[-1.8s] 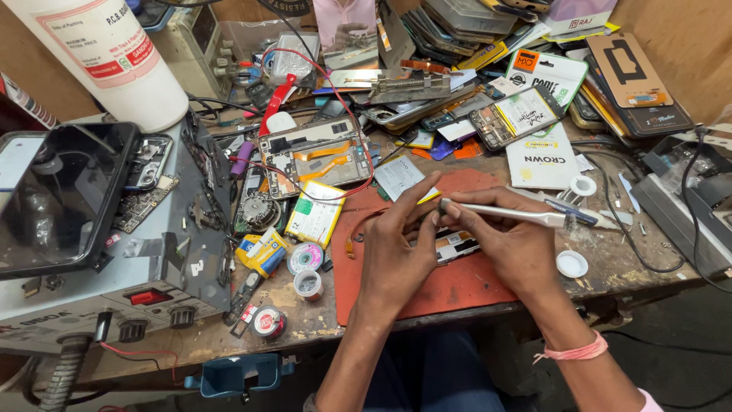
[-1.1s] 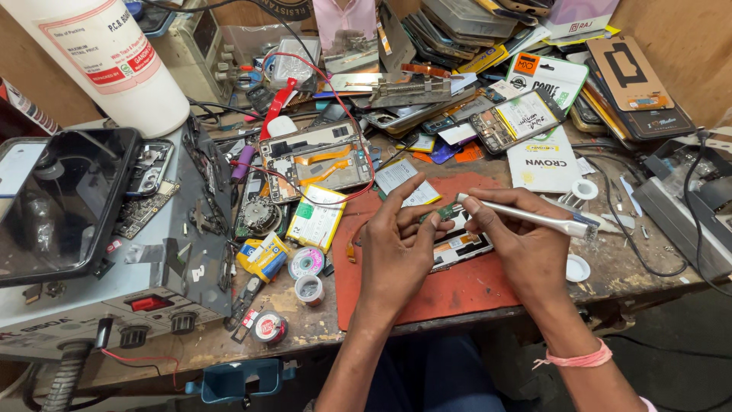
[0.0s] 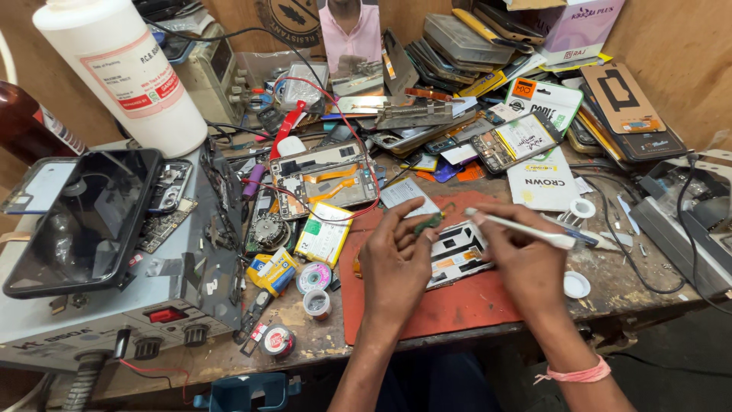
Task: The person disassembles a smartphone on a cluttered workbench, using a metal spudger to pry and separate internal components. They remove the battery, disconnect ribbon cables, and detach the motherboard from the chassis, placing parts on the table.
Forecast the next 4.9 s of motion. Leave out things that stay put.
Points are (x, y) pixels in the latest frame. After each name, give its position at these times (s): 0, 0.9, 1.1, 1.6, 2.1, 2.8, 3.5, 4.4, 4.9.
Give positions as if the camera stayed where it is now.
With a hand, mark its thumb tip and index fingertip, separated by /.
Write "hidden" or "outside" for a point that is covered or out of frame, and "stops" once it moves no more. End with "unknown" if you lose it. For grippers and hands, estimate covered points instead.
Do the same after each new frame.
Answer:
slim silver spudger tool: (522, 228) (524, 204) (523, 209) (510, 206) (516, 198) (524, 213) (506, 203) (580, 231) (525, 215)
opened smartphone chassis with orange sticker: (444, 259) (454, 253) (452, 250) (443, 253) (446, 253) (446, 254) (446, 255) (452, 251) (456, 242)
left hand: (430, 231)/(422, 201) (439, 250)/(457, 239) (443, 252)/(458, 233) (476, 274)/(456, 243) (477, 273)/(454, 240) (477, 276)/(456, 241) (480, 276)/(457, 240) (482, 276)/(460, 237) (486, 265)/(463, 227)
right hand: (477, 219)/(477, 208) (490, 211)/(492, 210) (487, 215)/(488, 214) (479, 216)/(484, 209) (485, 214)/(494, 216) (490, 225)/(494, 222) (488, 228)/(496, 225) (536, 228)/(528, 225) (505, 238)/(506, 229)

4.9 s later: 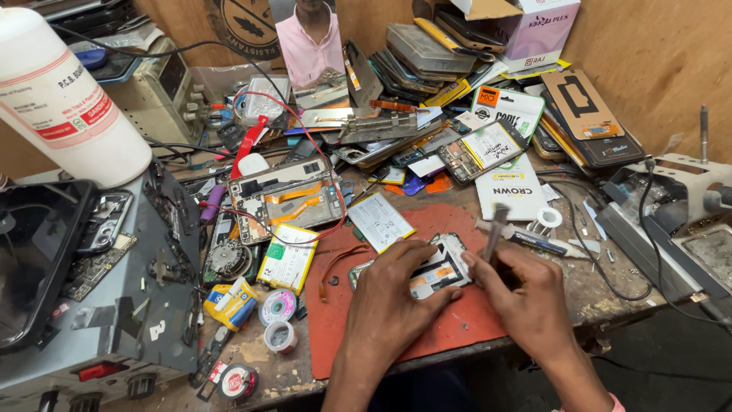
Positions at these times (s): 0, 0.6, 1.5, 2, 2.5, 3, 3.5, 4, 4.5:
slim silver spudger tool: (493, 238) (539, 264) (490, 263) (472, 256) stops
small green circuit board: hidden hidden (427, 264) (438, 271) (465, 245) (471, 264) (463, 258) stops
left hand: (455, 296)/(430, 254) (452, 298)/(430, 248) (415, 267)/(410, 220) (416, 272)/(417, 251) (416, 269)/(415, 250) (419, 269)/(416, 251) (421, 270)/(417, 252) (424, 272)/(420, 258) (425, 273)/(421, 258)
right hand: (475, 263)/(475, 253) (492, 245)/(489, 230) (479, 254)/(480, 236) (444, 281)/(448, 261) (478, 256)/(485, 234) (474, 263)/(487, 261) (474, 262)/(485, 257) (466, 265)/(469, 243) (469, 267)/(467, 249)

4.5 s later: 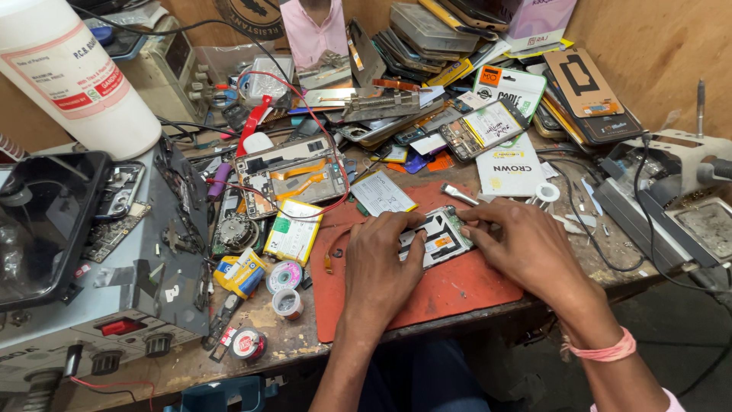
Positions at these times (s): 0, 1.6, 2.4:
left hand: (423, 235)/(420, 221) (447, 260)/(430, 213) unknown
right hand: (466, 230)/(465, 215) (463, 209)/(459, 210) (475, 203)/(462, 217)

